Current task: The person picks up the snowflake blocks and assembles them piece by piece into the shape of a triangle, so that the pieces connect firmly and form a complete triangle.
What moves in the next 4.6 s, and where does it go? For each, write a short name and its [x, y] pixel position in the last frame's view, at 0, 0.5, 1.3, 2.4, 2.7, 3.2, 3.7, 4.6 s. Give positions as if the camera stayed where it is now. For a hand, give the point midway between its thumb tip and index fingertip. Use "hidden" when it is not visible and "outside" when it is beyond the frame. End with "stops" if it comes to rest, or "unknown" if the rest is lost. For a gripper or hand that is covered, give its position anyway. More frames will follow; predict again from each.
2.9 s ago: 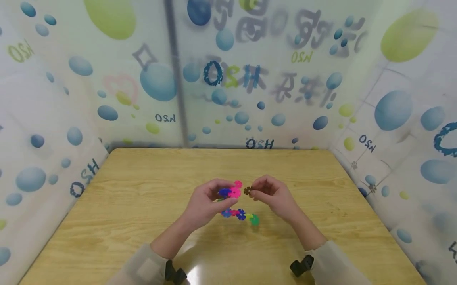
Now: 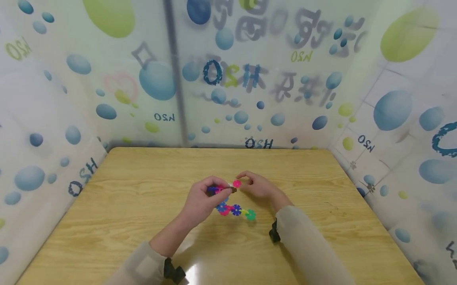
pink snowflake block: [237, 184] [238, 184] [247, 185] [245, 193] [244, 194] [244, 193] [242, 193] [234, 190]
right hand: [235, 182] [233, 184] [244, 184] [241, 190] [241, 191] [240, 190] [238, 191] [234, 183]

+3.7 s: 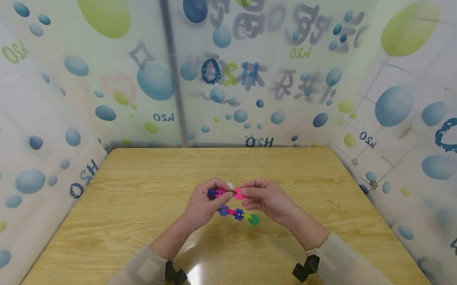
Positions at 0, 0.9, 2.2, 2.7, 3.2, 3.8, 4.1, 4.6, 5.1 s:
brown snowflake block: [232, 192] [223, 188] [227, 189] stops
white snowflake block: [230, 185] [230, 185] [230, 185] [237, 186] [244, 186] [248, 189] [247, 189] stops
left hand: [228, 193] [218, 189] [222, 190] [222, 191] [222, 189] [222, 188] [222, 189] [223, 188] [227, 190]
right hand: [237, 190] [234, 182] [228, 188] [230, 190] [237, 188] [244, 189] [242, 191] stops

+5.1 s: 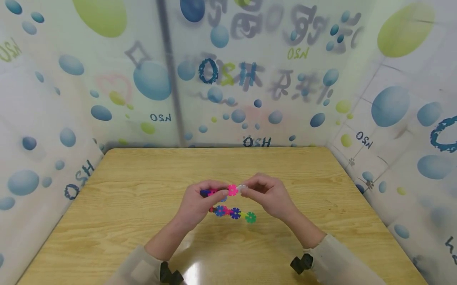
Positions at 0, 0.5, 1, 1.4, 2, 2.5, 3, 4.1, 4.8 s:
pink snowflake block: [224, 209] [224, 209] [224, 209] [224, 209] [224, 209] [245, 205] [252, 193] [249, 189] [250, 188]
right hand: [238, 190] [236, 192] [233, 189] [230, 195] [219, 210] [240, 204] [249, 189] [246, 186] [247, 184]

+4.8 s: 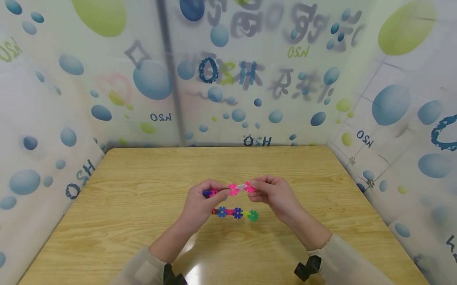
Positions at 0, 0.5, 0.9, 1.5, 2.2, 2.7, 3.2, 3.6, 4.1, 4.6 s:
multicolored snowflake block assembly: [221, 209] [217, 209] [215, 207] [213, 207] [214, 206] [217, 205] [221, 204] [227, 202] [235, 203] [236, 209]
brown snowflake block: [226, 188] [220, 186] [218, 186] [216, 185] [215, 181] [214, 175] [210, 175] [215, 178] [223, 183] [221, 194]
pink snowflake block: [233, 189] [228, 188] [225, 187] [224, 186] [223, 183] [220, 173] [214, 168] [220, 170] [228, 177] [224, 186]
white snowflake block: [241, 187] [237, 186] [235, 185] [233, 184] [231, 181] [227, 168] [220, 162] [226, 165] [233, 170] [227, 179]
pink snowflake block: [250, 187] [246, 186] [243, 185] [241, 184] [239, 181] [236, 167] [227, 158] [233, 161] [241, 166] [234, 173]
blue snowflake block: [222, 197] [222, 197] [222, 197] [222, 197] [241, 193] [253, 207] hidden hidden hidden [255, 194]
left hand: [224, 191] [218, 188] [215, 186] [213, 186] [213, 183] [210, 175] [203, 171] [209, 174] [218, 182] [222, 186]
right hand: [247, 183] [245, 181] [230, 193] [218, 194] [236, 192] [249, 208] [238, 202] [241, 197] [246, 193] [243, 199]

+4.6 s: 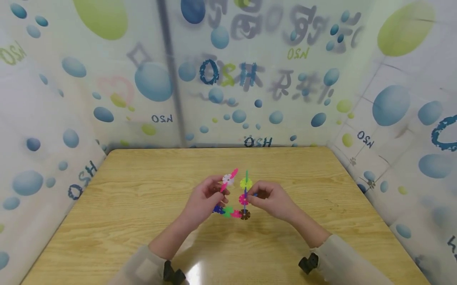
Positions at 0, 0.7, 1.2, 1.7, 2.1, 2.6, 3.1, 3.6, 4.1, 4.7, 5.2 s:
multicolored snowflake block assembly: [236, 209] [236, 214] [236, 214] [236, 214] [238, 216] [238, 218] [238, 219] [240, 221] [241, 221] [236, 215] [236, 211]
brown snowflake block: [221, 194] hidden hidden hidden hidden hidden hidden hidden hidden hidden [217, 203]
pink snowflake block: [224, 187] hidden hidden hidden hidden hidden hidden hidden hidden hidden [220, 199]
white snowflake block: [228, 180] [219, 190] [221, 190] [225, 196] [227, 197] [227, 197] [228, 197] [228, 198] [228, 197] [220, 192] [222, 192]
pink snowflake block: [234, 173] [224, 184] [225, 185] [232, 191] [235, 192] [233, 193] [235, 193] [233, 193] [234, 192] [225, 187] [225, 188]
blue snowflake block: [255, 194] [252, 199] [253, 200] [252, 177] [243, 184] [241, 184] [238, 185] [236, 184] [236, 185] [228, 178] [228, 180]
left hand: [222, 186] [231, 187] [232, 195] [235, 203] [236, 204] [238, 204] [238, 204] [239, 203] [241, 200] [232, 197] [221, 191]
right hand: [244, 199] [240, 203] [240, 202] [248, 177] [240, 184] [238, 184] [235, 184] [234, 183] [234, 183] [238, 189] [236, 192]

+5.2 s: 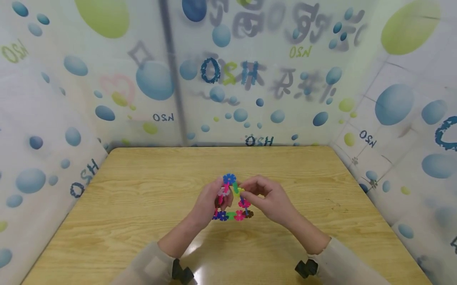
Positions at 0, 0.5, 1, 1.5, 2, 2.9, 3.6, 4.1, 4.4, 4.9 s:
multicolored snowflake block assembly: [237, 211] [238, 211] [238, 210] [238, 212] [240, 215] [244, 215] [241, 213] [241, 212] [242, 210] [244, 204]
brown snowflake block: [218, 202] [221, 202] [220, 204] [221, 205] [222, 208] [229, 208] [226, 207] [225, 206] [227, 204] [230, 194]
pink snowflake block: [221, 198] [222, 199] [222, 201] [222, 201] [223, 202] [229, 201] [228, 201] [227, 199] [228, 197] [234, 188]
white snowflake block: [224, 192] [224, 192] [223, 193] [223, 194] [225, 195] [230, 194] [229, 193] [228, 192] [229, 190] [236, 182]
pink snowflake block: [226, 187] [227, 188] [226, 189] [225, 189] [227, 189] [231, 186] [231, 187] [230, 187] [230, 186] [240, 175]
blue snowflake block: [229, 179] [229, 181] [229, 183] [229, 183] [229, 182] [234, 179] [235, 179] [234, 179] [235, 178] [243, 167]
left hand: [222, 190] [224, 186] [221, 186] [223, 186] [225, 181] [228, 177] [229, 177] [230, 177] [229, 177] [224, 174]
right hand: [237, 192] [235, 192] [235, 191] [236, 193] [237, 193] [241, 191] [240, 191] [239, 190] [239, 189] [248, 180]

